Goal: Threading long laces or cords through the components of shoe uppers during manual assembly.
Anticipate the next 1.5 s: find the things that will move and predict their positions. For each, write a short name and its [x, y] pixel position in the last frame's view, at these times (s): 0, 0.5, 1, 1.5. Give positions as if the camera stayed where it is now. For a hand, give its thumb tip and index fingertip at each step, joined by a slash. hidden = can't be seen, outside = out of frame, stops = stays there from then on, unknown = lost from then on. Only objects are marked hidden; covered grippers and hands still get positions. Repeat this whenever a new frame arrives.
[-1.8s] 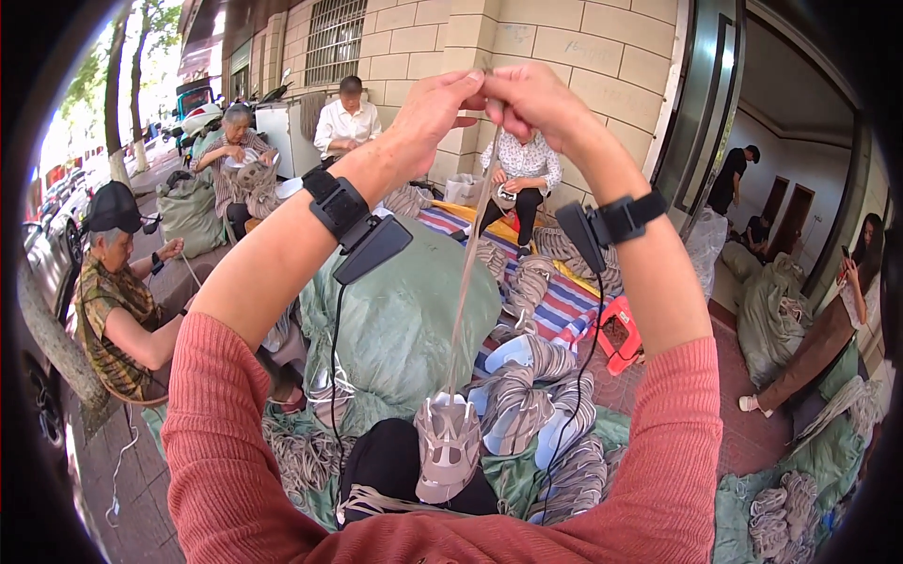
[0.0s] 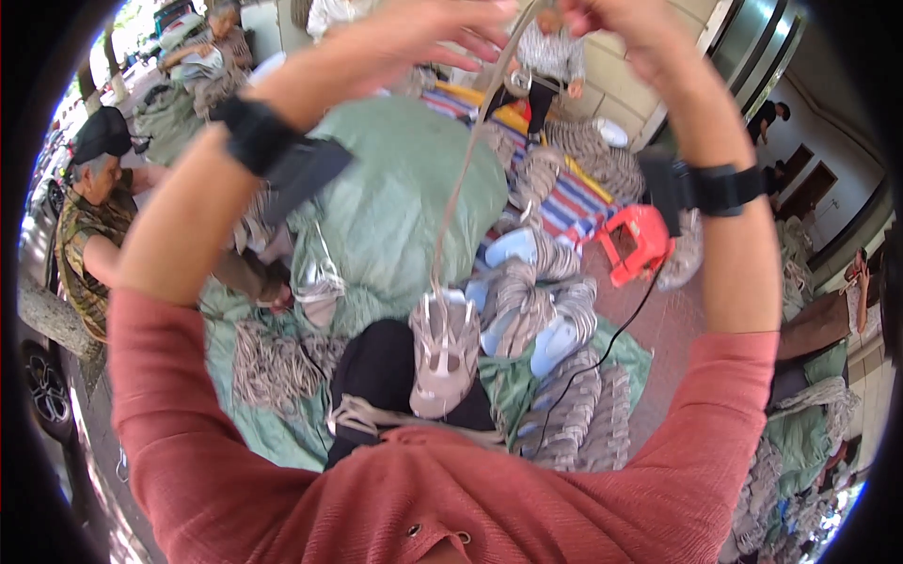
long beige shoelace: [467, 158] [461, 122] [454, 86] [447, 49]

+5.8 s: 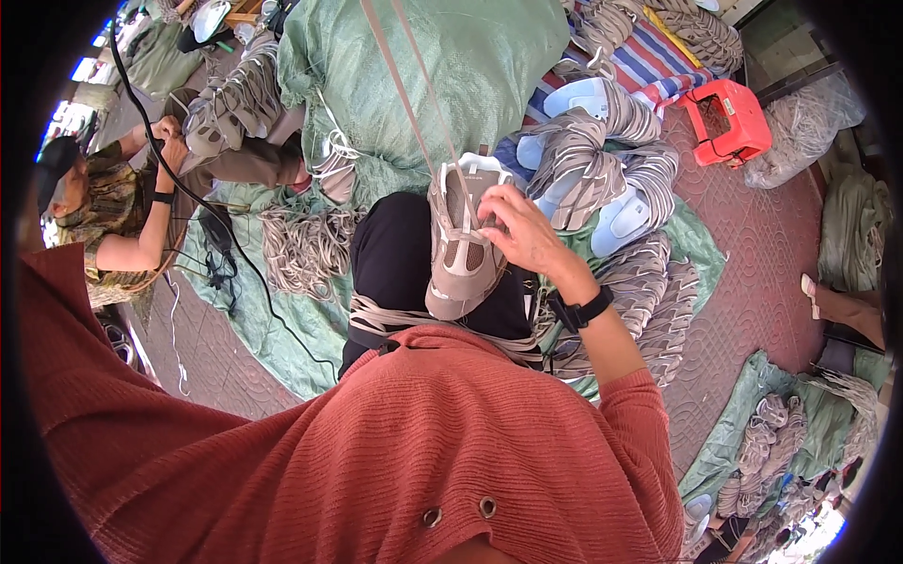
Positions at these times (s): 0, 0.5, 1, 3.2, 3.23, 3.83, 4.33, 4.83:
long beige shoelace: [423, 113] [418, 110] outside [464, 236] [466, 237] [468, 229] [452, 227] [450, 227]
right hand: [487, 230]/[488, 216] [468, 222]/[468, 220] [457, 215]/[445, 202] [537, 215]/[537, 198] [521, 222]/[521, 205] [485, 231]/[488, 222] [497, 232]/[510, 231] [464, 225]/[462, 215]

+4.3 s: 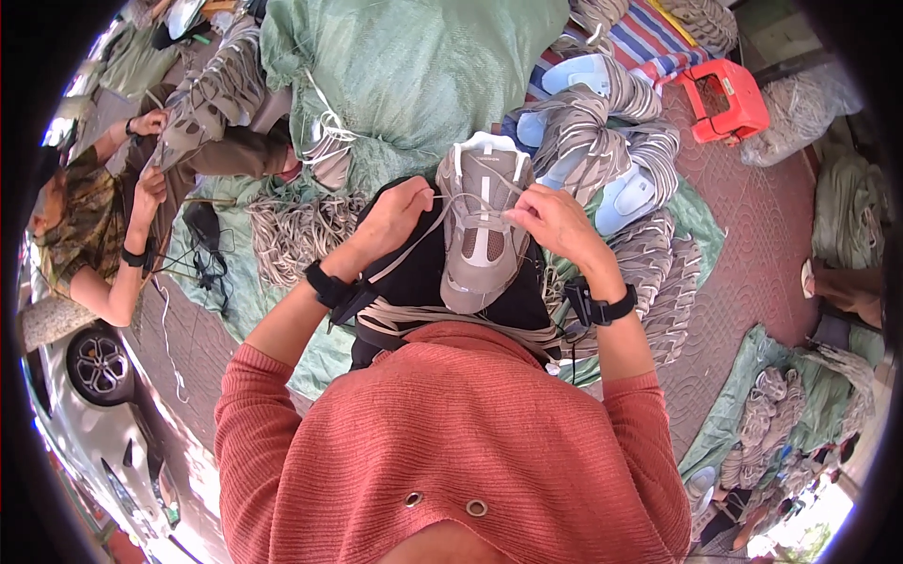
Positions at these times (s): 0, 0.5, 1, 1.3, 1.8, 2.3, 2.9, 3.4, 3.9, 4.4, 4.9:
long beige shoelace: [466, 209] [463, 209] [463, 209] [463, 212] [466, 216] [472, 211] [585, 211] [593, 215] [495, 215] [440, 203] [485, 213]
left hand: [431, 190]/[429, 202] [452, 216]/[449, 212] [455, 214]/[449, 215] [455, 211]/[452, 218] [439, 247]/[436, 223] [448, 216]/[448, 210] [448, 184]/[449, 185] [469, 203]/[478, 193] [452, 143]/[461, 143] [279, 212]/[262, 212] [479, 191]/[489, 151]
right hand: [513, 213]/[526, 211] [479, 206]/[475, 196] [479, 210]/[474, 201] [478, 211]/[473, 204] [476, 205]/[472, 201] [482, 197]/[484, 195] [783, 218]/[784, 207] [816, 263]/[817, 254] [568, 190]/[556, 173] [522, 211]/[517, 213] [516, 215]/[511, 216]

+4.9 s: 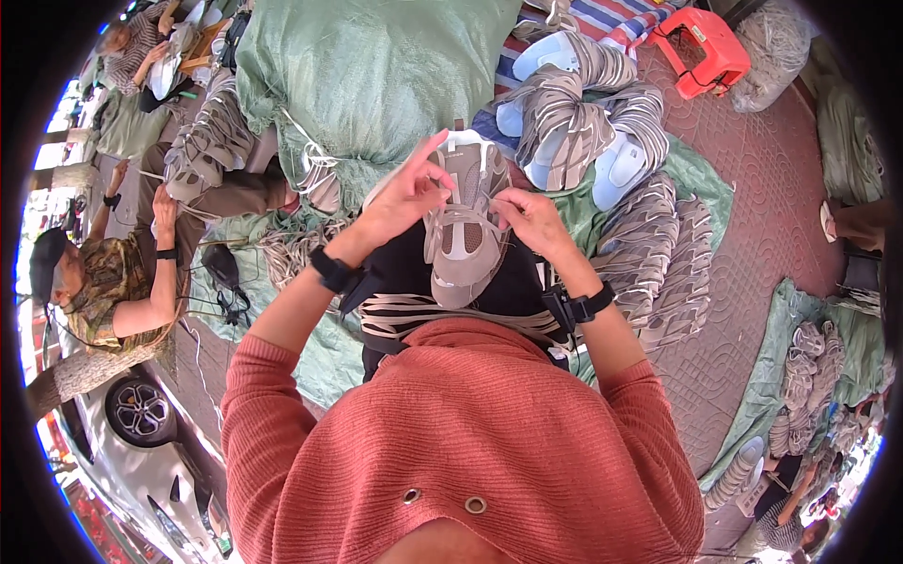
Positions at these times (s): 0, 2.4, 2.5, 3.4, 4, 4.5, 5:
long beige shoelace: [463, 209] [434, 201] [433, 201] [467, 213] [464, 212] [448, 192] [447, 192]
left hand: [448, 189]/[452, 149] [457, 284]/[477, 264] [457, 287]/[477, 265] [447, 207]/[459, 195] [458, 188]/[458, 182] [442, 144]/[409, 170] [407, 121]/[406, 122]
right hand: [497, 206]/[493, 208] [491, 221]/[488, 213] [492, 221]/[489, 213] [498, 209]/[496, 198] [497, 208]/[503, 209] [497, 180]/[483, 170] [494, 197]/[497, 193]

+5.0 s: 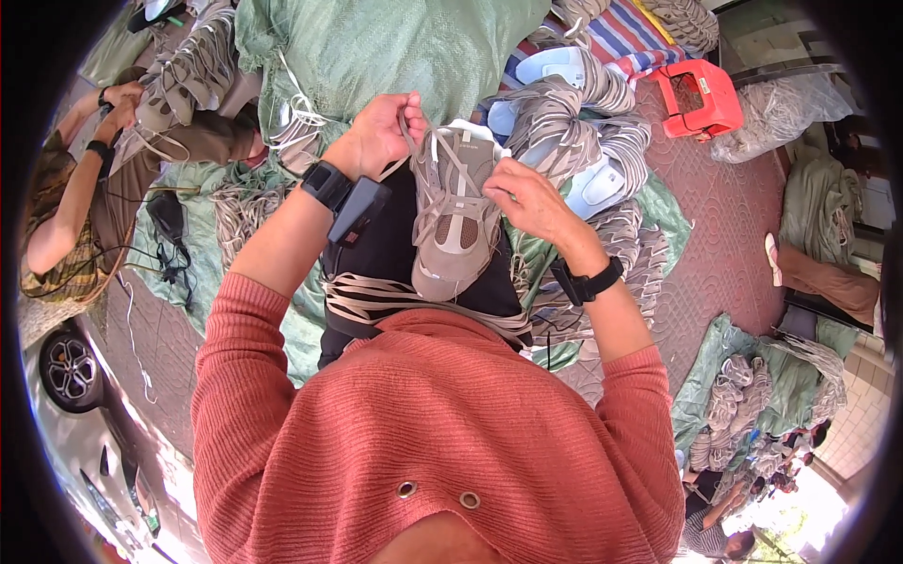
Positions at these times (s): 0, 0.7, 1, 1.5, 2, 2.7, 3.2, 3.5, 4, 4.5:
long beige shoelace: [443, 179] [398, 114] [386, 144] [465, 217] [489, 180] [439, 194] [438, 190] [437, 192] [459, 188] [574, 195]
left hand: [416, 96]/[416, 97] outside [145, 62]/[163, 41] [83, 251]/[83, 238] [299, 151]/[311, 144] [423, 193]/[415, 193] [423, 194]/[414, 200] [431, 188]/[418, 200] [417, 201]/[417, 189] [437, 192]/[442, 178]
right hand: [491, 195]/[494, 192] [442, 187]/[463, 187] [456, 183]/[459, 191] [804, 224]/[806, 221] [746, 296]/[750, 289] [454, 174]/[444, 170] [453, 179]/[440, 174] [450, 184]/[438, 178] [508, 146]/[485, 148] [776, 219]/[776, 200]

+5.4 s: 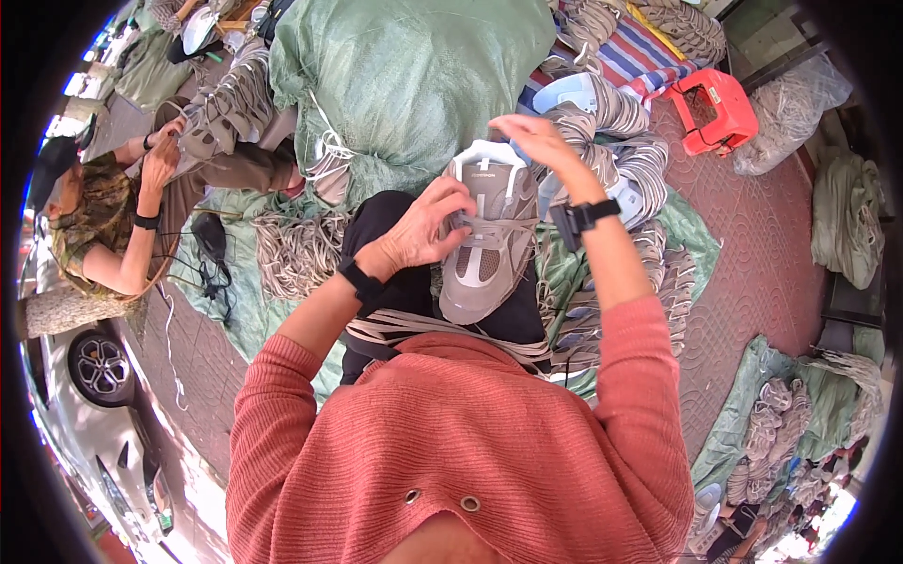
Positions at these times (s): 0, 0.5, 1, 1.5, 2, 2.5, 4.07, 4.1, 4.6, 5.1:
grey-beige sneaker upper: [487, 233] [475, 242] [465, 238] [467, 234] [466, 235] [466, 243] [461, 233] stops
long beige shoelace: [494, 227] [477, 252] [479, 238] [433, 221] [468, 230] [472, 227] [363, 187] [364, 187] [431, 208] [522, 226]
left hand: [465, 234]/[468, 218] [454, 279]/[448, 223] [474, 230]/[474, 220] [229, 176]/[230, 173] [455, 216]/[456, 207] [459, 226]/[470, 206] [155, 125]/[156, 128] [155, 124]/[151, 136] [175, 221]/[175, 209] [342, 206]/[348, 194]
right hand: [499, 125]/[494, 124] [472, 156]/[473, 156] [534, 168]/[538, 157] [517, 226]/[514, 220] [495, 225]/[499, 226] [489, 225]/[488, 213] [447, 228]/[446, 220] [437, 232]/[437, 224] [680, 173]/[665, 177] [767, 261]/[761, 249]

